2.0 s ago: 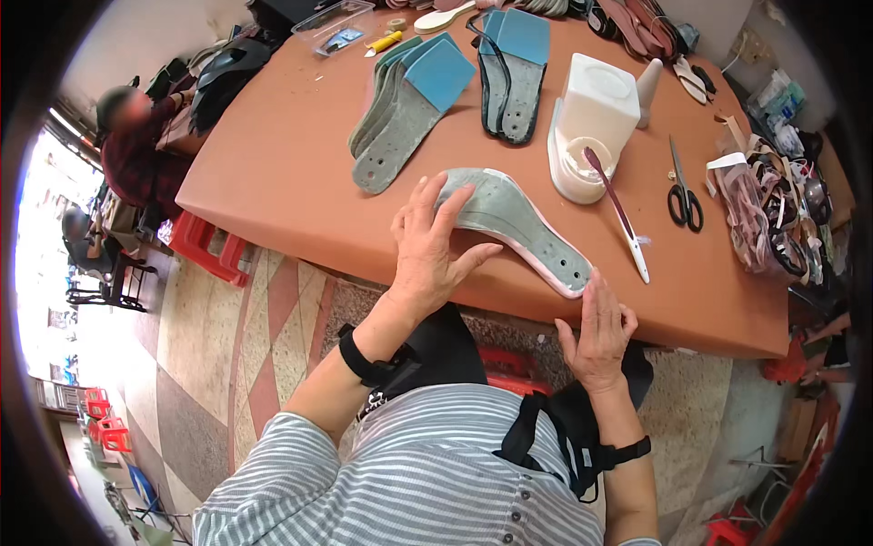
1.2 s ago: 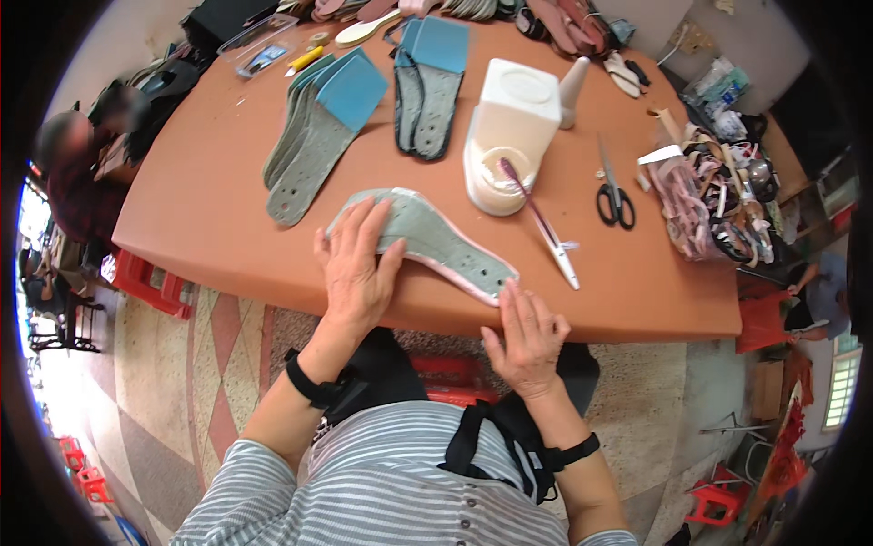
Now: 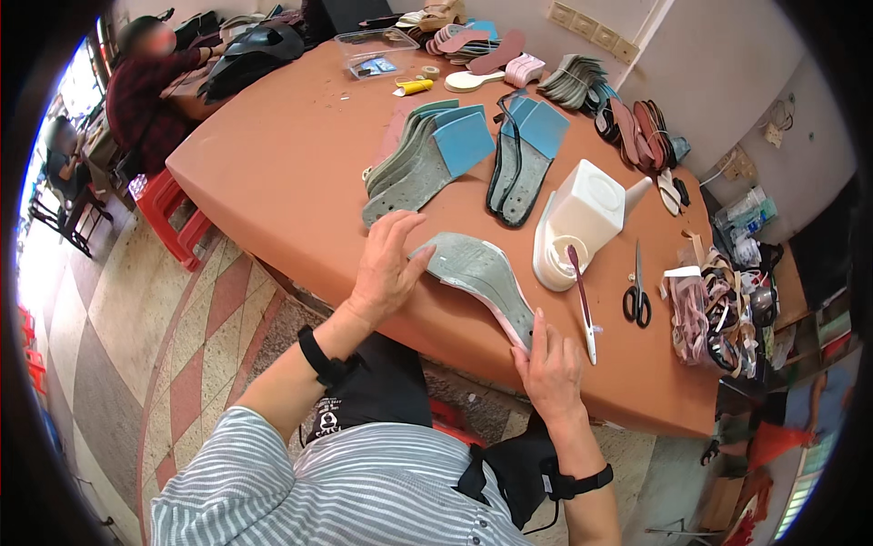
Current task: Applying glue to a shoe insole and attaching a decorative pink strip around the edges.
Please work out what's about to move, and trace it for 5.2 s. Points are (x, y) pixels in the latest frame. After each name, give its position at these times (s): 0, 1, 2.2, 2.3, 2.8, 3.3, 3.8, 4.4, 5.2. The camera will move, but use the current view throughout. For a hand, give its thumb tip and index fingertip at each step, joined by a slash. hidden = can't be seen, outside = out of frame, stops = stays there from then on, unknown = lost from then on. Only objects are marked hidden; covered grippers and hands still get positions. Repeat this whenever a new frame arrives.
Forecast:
grey insole with pink edge strip: (483, 272) (522, 157) stops
grey insole with blue toe: (430, 171) (430, 171) (430, 171) (430, 171) (431, 173) (435, 172) (434, 170) (523, 231) (529, 283)
left hand: (426, 250)/(420, 214) (426, 259)/(420, 233) (398, 254)/(398, 233) (383, 242)/(383, 210) (391, 246)/(378, 201) (397, 228)/(386, 199) (399, 214)/(398, 211) (458, 300)/(467, 285) (509, 318)/(512, 296)
right hand: (516, 352)/(538, 312) (565, 200)/(569, 197) (636, 355)/(654, 344) (635, 353)/(652, 343) (639, 354)/(655, 344) (641, 348)/(657, 337) (538, 352)/(558, 321) (539, 352)/(559, 325) (534, 338)/(520, 333)

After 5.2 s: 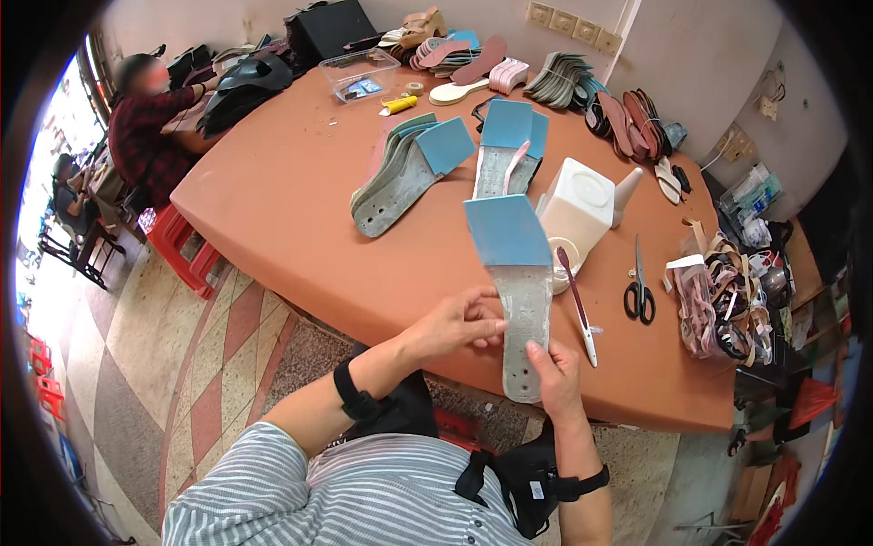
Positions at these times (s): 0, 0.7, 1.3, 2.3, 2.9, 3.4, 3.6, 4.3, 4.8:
grey insole with blue toe: (522, 289) (519, 284) (507, 280) (509, 281) (517, 292) (517, 290) (514, 288) (507, 280) (505, 280)
maroon and white toothbrush: (580, 306) (580, 306) (581, 301) (557, 330) (567, 318) (571, 319) (568, 319) (560, 329) (558, 335)
left hand: (502, 327)/(506, 304) (507, 303)/(510, 270) (503, 305)/(506, 265) (503, 301)/(504, 262) (506, 310)/(513, 273) (506, 309)/(510, 270) (505, 308)/(511, 271) (503, 298)/(505, 261) (502, 297)/(504, 260)
right hand: (529, 344)/(516, 341) (535, 338)/(524, 330) (584, 325)/(591, 303) (559, 339)/(558, 336) (567, 330)/(565, 328) (573, 330)/(566, 328) (568, 332)/(564, 328) (562, 338)/(559, 335) (560, 345)/(558, 339)

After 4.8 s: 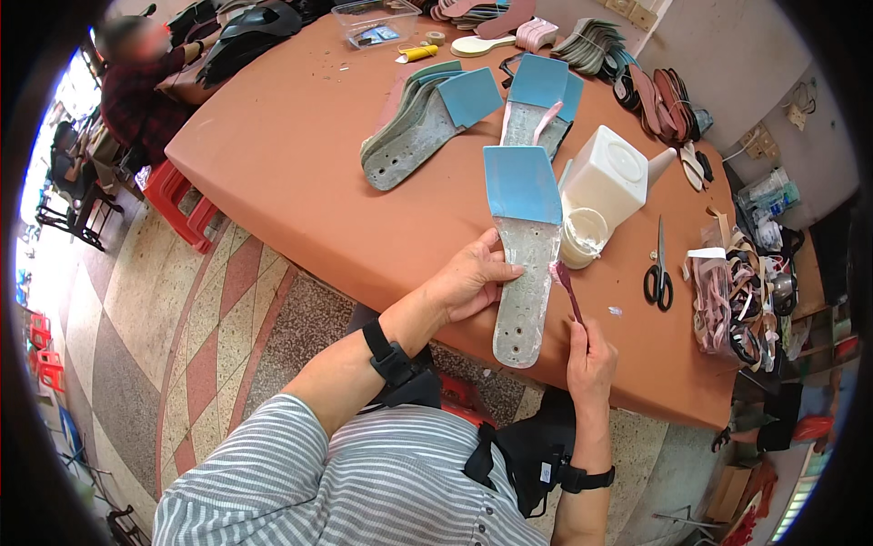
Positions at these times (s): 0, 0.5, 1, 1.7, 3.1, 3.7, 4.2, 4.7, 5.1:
maroon and white toothbrush: (577, 314) (576, 316) (582, 298) (584, 296) (579, 304) (584, 297) (578, 305) (586, 306) (593, 306)
left hand: (523, 267)/(526, 226) (523, 265)/(525, 225) (527, 270)/(532, 232) (527, 285)/(529, 232) (526, 282)/(526, 229) (527, 286)/(529, 231) (525, 279)/(524, 225) stops

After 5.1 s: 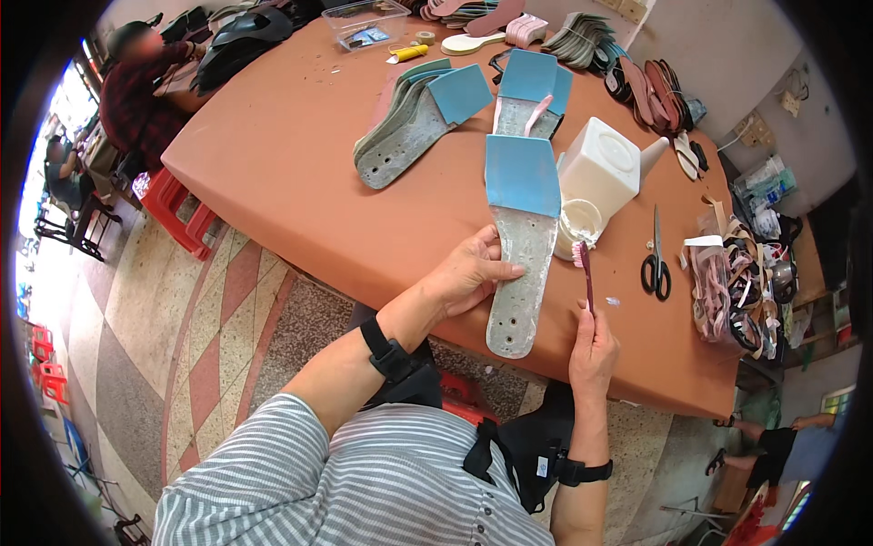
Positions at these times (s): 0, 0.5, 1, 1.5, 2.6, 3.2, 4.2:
maroon and white toothbrush: (591, 296) (588, 300) (587, 301) (583, 301) (578, 307) stops

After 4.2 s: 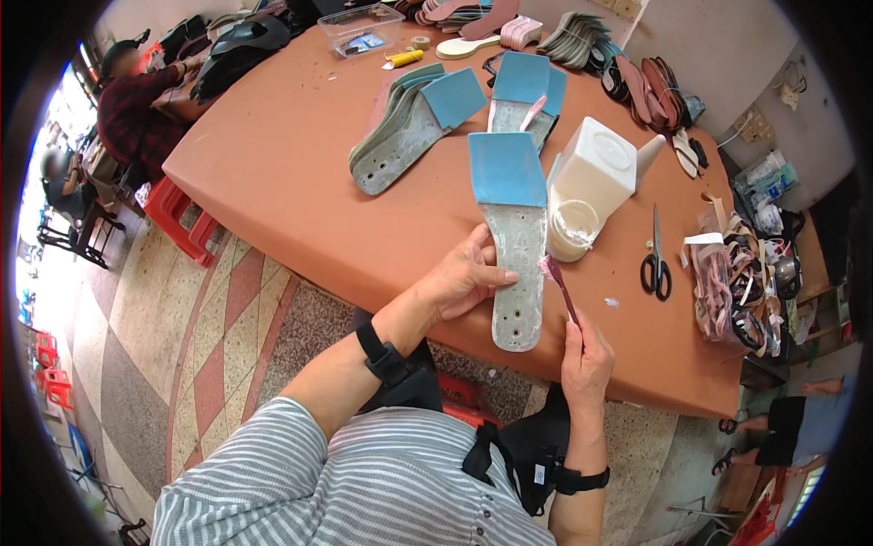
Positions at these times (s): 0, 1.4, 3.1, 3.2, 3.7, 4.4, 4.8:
maroon and white toothbrush: (572, 310) (576, 298) (568, 342) (567, 338) (569, 311) (568, 327) (564, 340)
right hand: (574, 323)/(575, 307) (577, 317)/(577, 302) (571, 354)/(573, 337) (568, 352)/(570, 335) (571, 327)/(572, 312) (570, 345)/(568, 332) (566, 356)/(563, 342)

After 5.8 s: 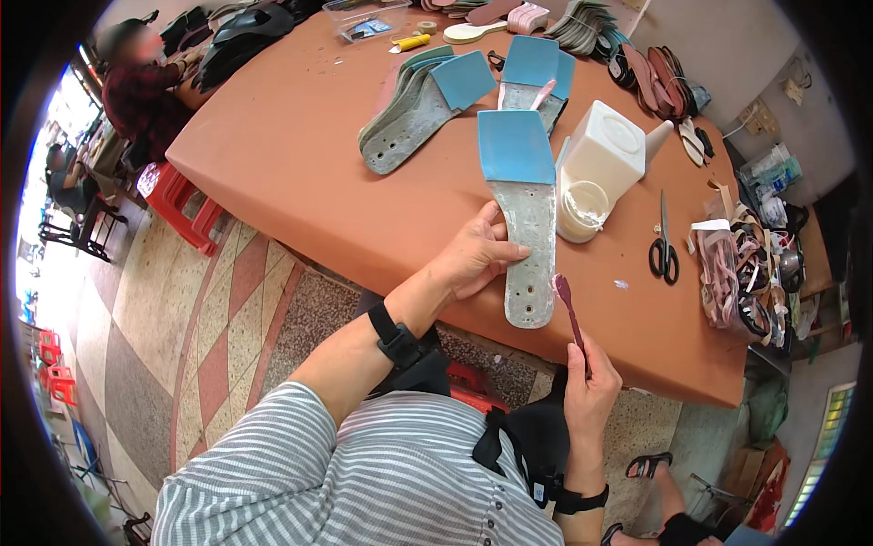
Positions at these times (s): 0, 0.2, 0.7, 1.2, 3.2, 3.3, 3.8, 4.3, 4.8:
maroon and white toothbrush: (577, 330) (578, 319) (584, 315) (579, 331) (634, 229) (629, 235) (631, 267) (582, 335) (577, 303)
right hand: (577, 346)/(581, 330) (578, 336)/(582, 320) (583, 334)/(585, 320) (577, 345)/(581, 331) (635, 241)/(644, 243) (633, 240)/(643, 241) (637, 290)/(635, 279) (584, 354)/(585, 335) (580, 325)/(581, 307)

